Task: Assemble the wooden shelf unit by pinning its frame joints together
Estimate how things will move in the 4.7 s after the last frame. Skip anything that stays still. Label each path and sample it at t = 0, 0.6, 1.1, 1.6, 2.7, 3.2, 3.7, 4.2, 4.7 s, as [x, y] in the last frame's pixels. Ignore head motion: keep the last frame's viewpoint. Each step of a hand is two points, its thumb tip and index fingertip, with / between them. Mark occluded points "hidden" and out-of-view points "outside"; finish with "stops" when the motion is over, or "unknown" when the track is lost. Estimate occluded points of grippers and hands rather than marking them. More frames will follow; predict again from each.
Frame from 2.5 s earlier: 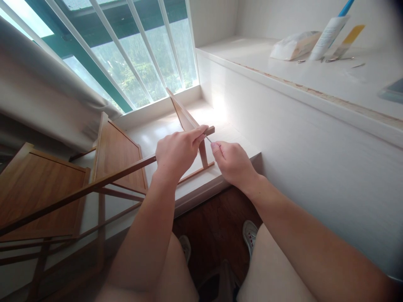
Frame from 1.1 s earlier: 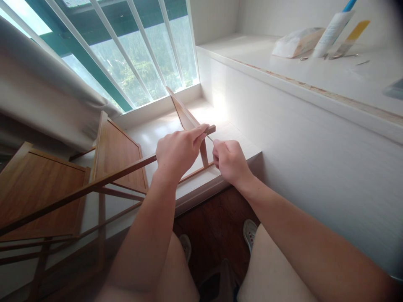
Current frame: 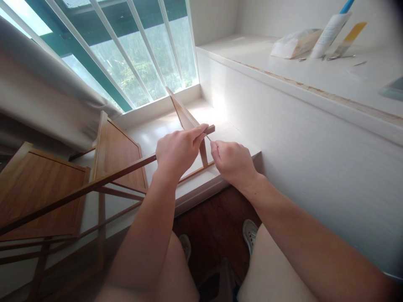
right hand: [212, 144]/[215, 156] [212, 140]/[217, 160] [212, 140]/[219, 157] [211, 142]/[221, 155] [215, 141]/[226, 154] [214, 138]/[221, 158] [212, 141]/[220, 158] [211, 143]/[216, 158] [211, 142]/[215, 156]

